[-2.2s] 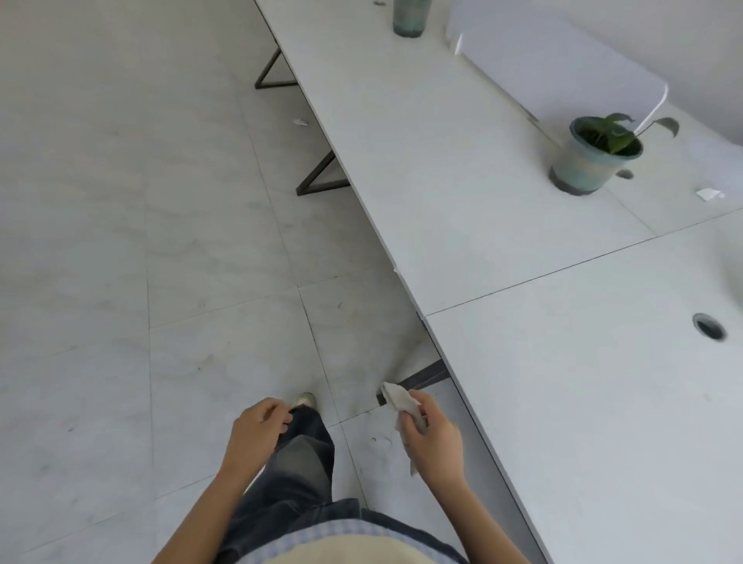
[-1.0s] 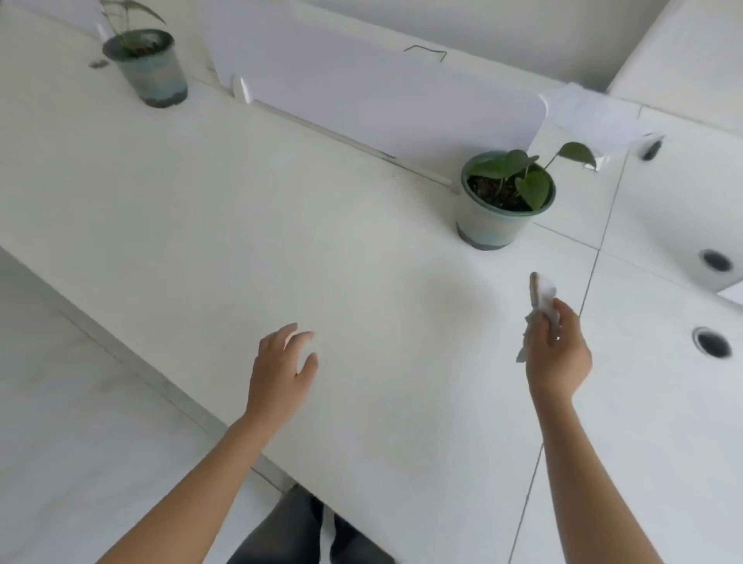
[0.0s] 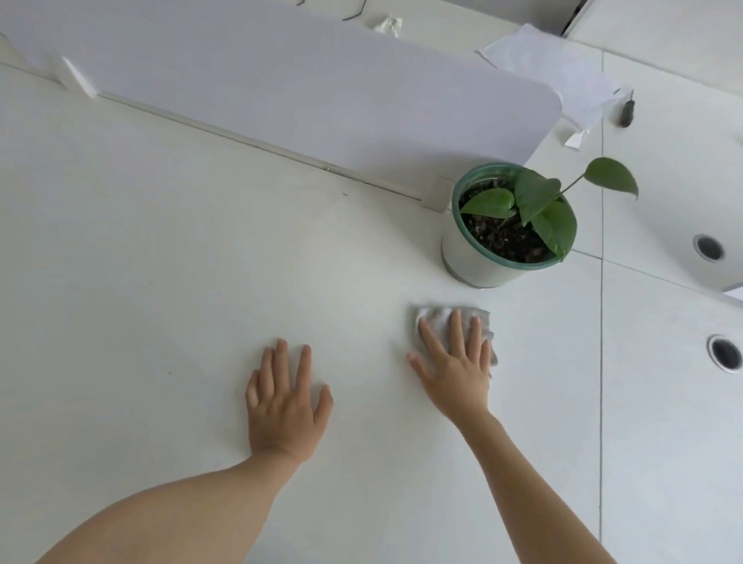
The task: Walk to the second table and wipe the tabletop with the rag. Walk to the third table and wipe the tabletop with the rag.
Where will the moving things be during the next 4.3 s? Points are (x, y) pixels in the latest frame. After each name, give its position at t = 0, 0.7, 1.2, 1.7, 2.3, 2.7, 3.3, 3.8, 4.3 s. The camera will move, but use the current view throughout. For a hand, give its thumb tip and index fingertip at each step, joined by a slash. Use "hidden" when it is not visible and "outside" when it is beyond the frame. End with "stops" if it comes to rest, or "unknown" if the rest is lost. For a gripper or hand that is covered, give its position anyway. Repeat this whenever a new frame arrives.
small gray rag: (455, 333) (453, 317) (446, 324) (512, 410) (430, 510) outside outside outside outside
left hand: (318, 386)/(300, 352) (319, 385)/(299, 350) (320, 385)/(300, 350) (323, 390)/(305, 363) (327, 393)/(305, 347) (325, 519)/(321, 473) outside outside outside
right hand: (407, 348)/(420, 322) (417, 339)/(431, 302) (401, 328)/(417, 297) (473, 415)/(484, 380) (404, 539)/(395, 539) outside outside outside outside

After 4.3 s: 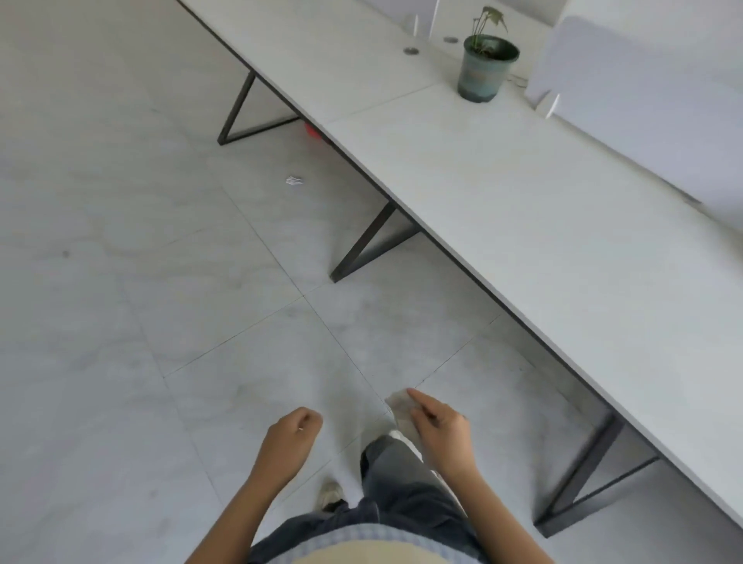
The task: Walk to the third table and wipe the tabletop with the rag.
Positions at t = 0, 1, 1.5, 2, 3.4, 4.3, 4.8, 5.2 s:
small gray rag: (406, 419) (327, 180) (361, 141) (453, 121) (438, 102) (409, 107) (363, 106) (424, 140)
left hand: (318, 416)/(323, 431) (271, 172)/(275, 176) (315, 122)/(319, 126) (367, 87)/(370, 85) (374, 92)/(373, 88) (373, 96)/(371, 95) (369, 77)/(372, 77) (347, 82)/(354, 78)
right hand: (414, 411)/(405, 395) (333, 172)/(326, 161) (369, 137)/(370, 128) (462, 113)/(464, 111) (419, 106)/(424, 106) (384, 107)/(394, 105) (340, 108)/(349, 114) (409, 133)/(427, 138)

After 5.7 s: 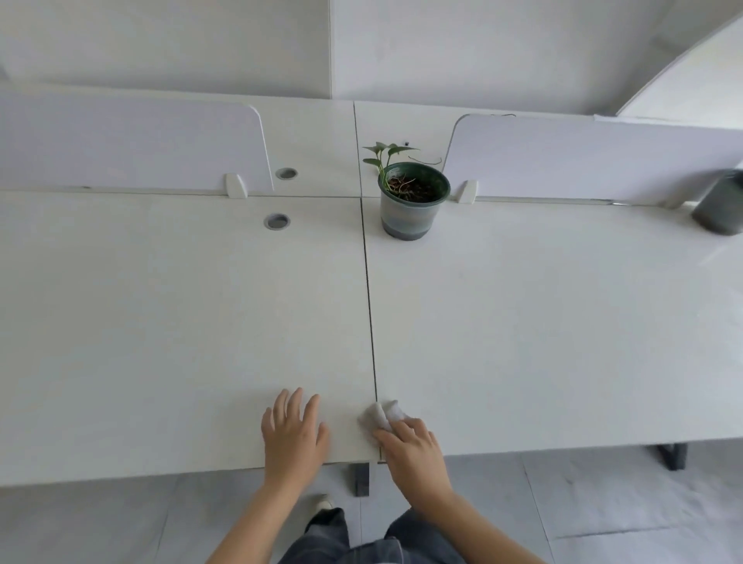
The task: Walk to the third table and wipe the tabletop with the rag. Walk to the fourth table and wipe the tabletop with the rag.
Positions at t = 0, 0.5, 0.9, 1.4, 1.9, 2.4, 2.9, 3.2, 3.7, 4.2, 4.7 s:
small gray rag: (385, 419) (452, 541) outside outside outside outside outside outside outside outside outside
left hand: (317, 431)/(310, 422) outside outside outside outside outside outside outside outside outside outside
right hand: (388, 467)/(373, 449) (455, 558)/(437, 546) outside outside outside outside outside outside outside outside/(5, 214) outside

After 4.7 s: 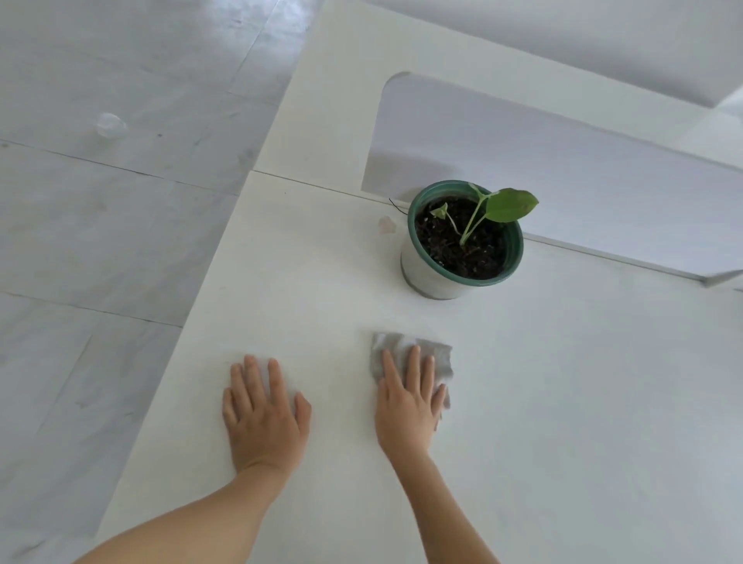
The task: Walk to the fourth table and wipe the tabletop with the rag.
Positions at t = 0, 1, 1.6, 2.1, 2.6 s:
small gray rag: (412, 364) (495, 373) (262, 479) (540, 482) (210, 553)
left hand: (294, 399)/(269, 376) (295, 400)/(277, 383) (277, 388)/(257, 350) outside/(183, 530) outside/(77, 558)
right hand: (383, 380)/(383, 354) (476, 385)/(480, 347) (236, 563)/(220, 528) (499, 482)/(514, 448) outside/(191, 561)

